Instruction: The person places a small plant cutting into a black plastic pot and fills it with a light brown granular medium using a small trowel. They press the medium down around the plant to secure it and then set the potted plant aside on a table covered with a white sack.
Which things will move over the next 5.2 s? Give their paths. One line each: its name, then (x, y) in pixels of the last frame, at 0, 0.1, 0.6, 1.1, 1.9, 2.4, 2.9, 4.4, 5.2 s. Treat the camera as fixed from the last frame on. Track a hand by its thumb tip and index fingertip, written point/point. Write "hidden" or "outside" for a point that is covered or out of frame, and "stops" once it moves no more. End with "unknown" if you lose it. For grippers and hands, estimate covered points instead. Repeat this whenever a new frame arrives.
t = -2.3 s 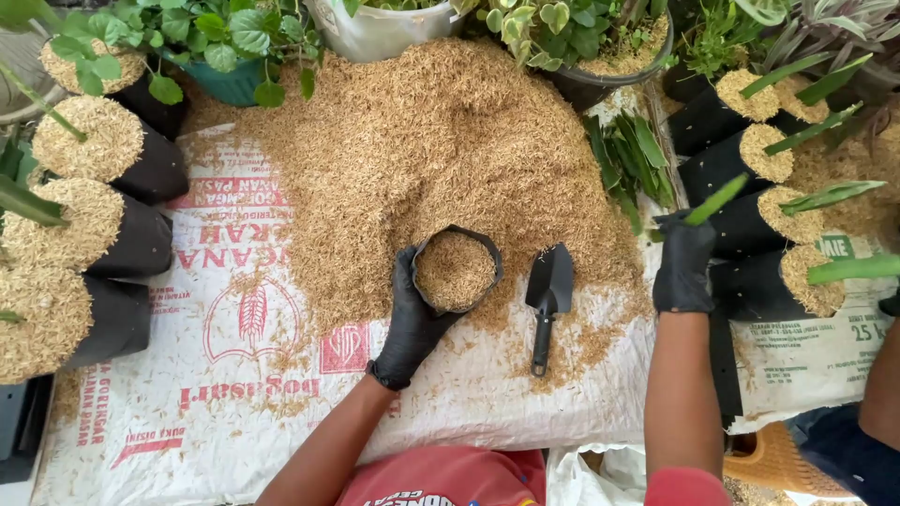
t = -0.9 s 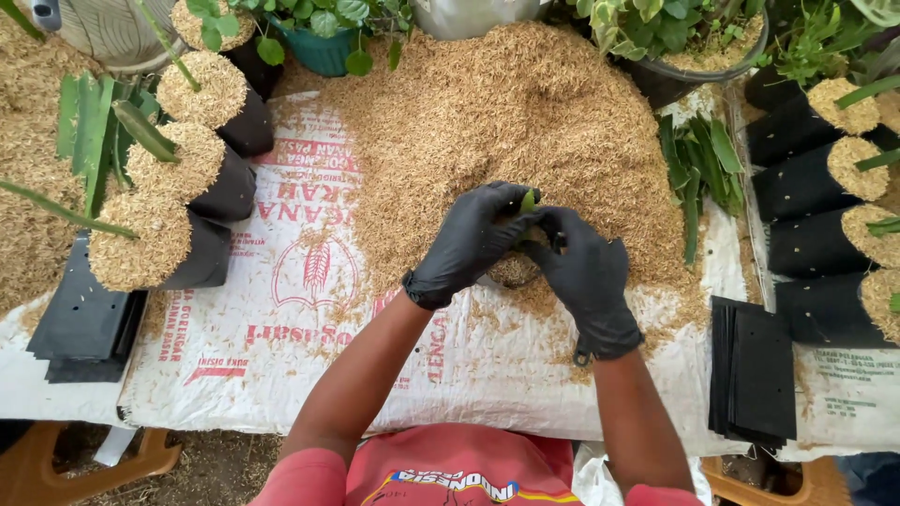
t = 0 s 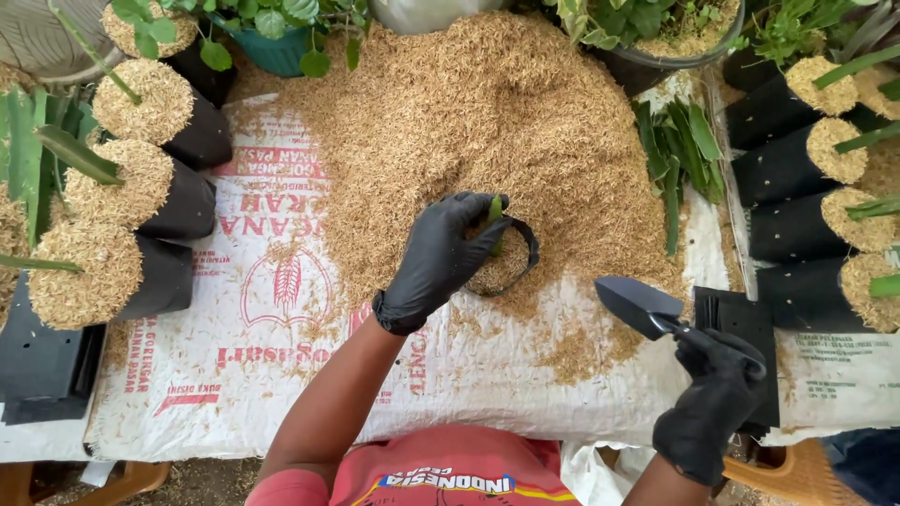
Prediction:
small black trowel: (667, 323) (684, 322) (603, 246) (599, 249) (593, 261) (604, 242) (600, 262) (605, 289) (572, 295)
left hand: (508, 222)/(509, 219) (504, 221)/(508, 212) (509, 224)/(498, 216) (514, 229)/(506, 210) (504, 238)/(493, 216) (492, 223)/(494, 214) (509, 219)/(508, 214) (511, 211)/(505, 194) (512, 215)/(505, 201)
right hand: (706, 340)/(712, 337) (716, 336)/(729, 338) (639, 240)/(635, 243) (617, 241)/(626, 246) (628, 253)/(637, 257) (615, 234)/(630, 242) (636, 257)/(639, 256) (662, 289)/(662, 296) (629, 287)/(615, 314)

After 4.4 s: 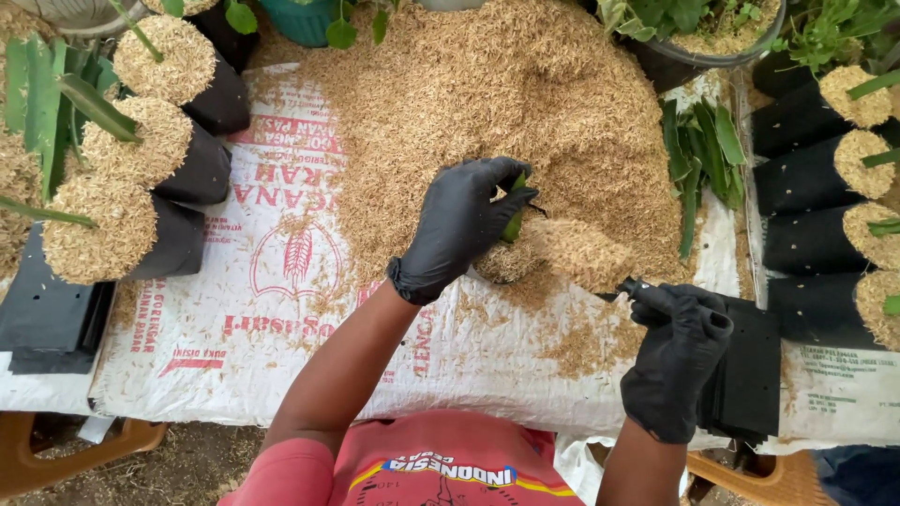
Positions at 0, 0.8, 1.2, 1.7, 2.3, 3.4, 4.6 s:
green plant cutting: (515, 208) (518, 209) (512, 207) (518, 204) (521, 223) (519, 236) (514, 216)
small black trowel: (619, 285) (586, 288) (556, 290) (655, 299) (626, 250) (587, 216) (692, 220)
left hand: (534, 198)/(530, 180) (535, 201)/(529, 187) (527, 194)/(522, 179) (536, 210)/(531, 194) (536, 217)/(537, 207) (540, 221)/(540, 209) (531, 231)/(528, 205)
right hand: (677, 289)/(676, 296) (645, 284)/(629, 310) (611, 300)/(607, 305) (711, 296)/(702, 305) (674, 261)/(672, 266) (634, 225)/(635, 219) (665, 222)/(663, 210)

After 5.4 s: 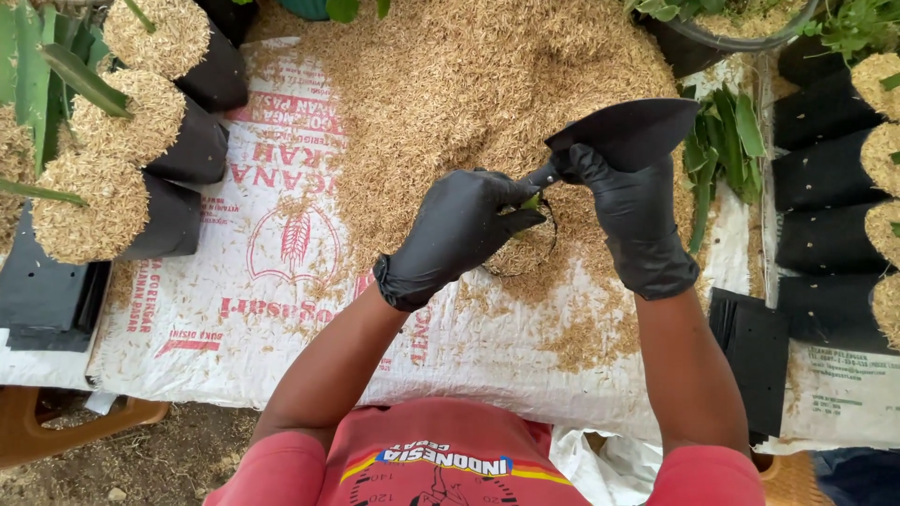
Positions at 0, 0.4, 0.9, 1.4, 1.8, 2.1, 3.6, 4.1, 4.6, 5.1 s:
green plant cutting: (529, 204) (529, 200) (528, 202) (525, 202) (523, 203) (520, 205) (518, 225) (517, 229) (514, 228) (521, 216)
small black trowel: (584, 155) (607, 151) (607, 190) (603, 209) (578, 236) (598, 250) (545, 166) (550, 145) (557, 166) (595, 179)
right hand: (570, 150)/(594, 121) (580, 126)/(615, 123) (587, 174)/(615, 167) (586, 192)/(621, 185) (558, 229)/(574, 210) (583, 245)/(596, 229) (533, 162)/(541, 161) (537, 133)/(547, 135) (534, 157)/(554, 159) (591, 159)/(609, 165)

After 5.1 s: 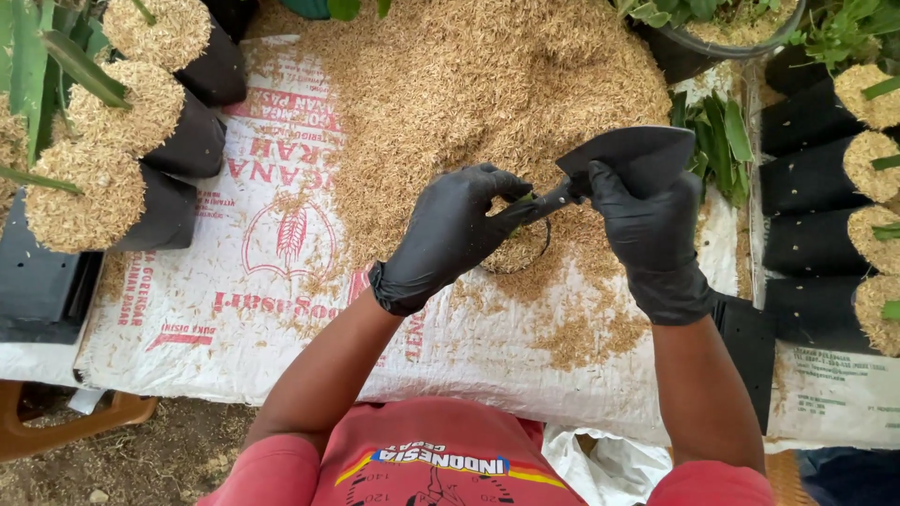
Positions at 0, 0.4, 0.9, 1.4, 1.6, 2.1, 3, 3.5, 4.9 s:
black plastic pot: (513, 240) (513, 240) (513, 240) (513, 240) (513, 240) (513, 240) (513, 240) (513, 240) (498, 228)
small black trowel: (591, 177) (608, 205) (602, 249) (613, 258) (601, 260) (627, 246) (597, 193) (568, 160) (534, 259)
left hand: (533, 207)/(532, 194) (531, 219)/(528, 198) (534, 227)/(534, 200) (500, 292)/(489, 259) (508, 288)/(507, 278) (509, 260)/(499, 245) (539, 217)/(542, 204) (541, 216)/(545, 204) (460, 235)/(463, 252)
right hand: (588, 157)/(605, 163) (618, 184)/(624, 190) (597, 236)/(598, 229) (624, 254)/(625, 248) (599, 241)/(605, 234) (639, 235)/(653, 232) (603, 174)/(613, 177) (558, 146)/(569, 147) (528, 255)/(540, 249)

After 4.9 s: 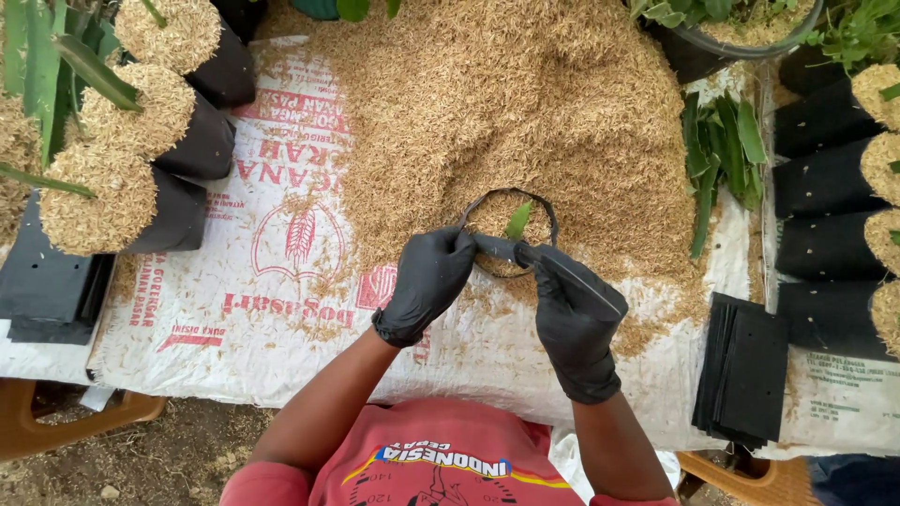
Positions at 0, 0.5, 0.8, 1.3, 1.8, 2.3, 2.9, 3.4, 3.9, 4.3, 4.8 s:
small black trowel: (546, 263) (536, 245) (552, 253) (551, 259) (539, 252) (713, 211) (557, 149) (686, 194) (578, 284) (598, 329) (625, 283)
left hand: (469, 238)/(472, 254) (466, 240)/(469, 252) (477, 219)/(474, 227) (490, 233)/(479, 163) (509, 300)/(473, 189) (513, 290)/(468, 193) (517, 288)/(469, 192) (515, 288)/(468, 191) (509, 284)/(453, 207) (509, 275)/(457, 205) (505, 272)/(456, 207)
right hand: (539, 259)/(552, 252) (526, 237)/(531, 233) (539, 243)/(548, 236) (549, 254)/(556, 244) (526, 244)/(524, 232) (729, 200)/(781, 204) (543, 142)/(554, 140) (698, 157)/(710, 158) (554, 321)/(603, 289) (615, 362)/(624, 338) (639, 304)/(650, 292)

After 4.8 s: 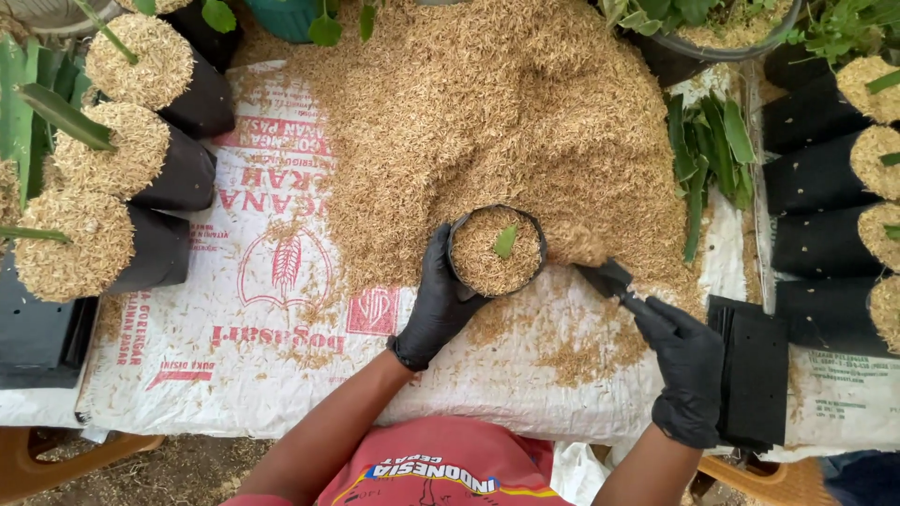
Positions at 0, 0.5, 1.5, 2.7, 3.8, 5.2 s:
small black trowel: (622, 292) (675, 329) (618, 262) (625, 277) (621, 283) (613, 243)
right hand: (637, 313)/(648, 300) (725, 342)/(725, 342) (658, 288)/(658, 280) (670, 298)/(674, 274) (679, 309)/(671, 302) (658, 253)/(653, 241)

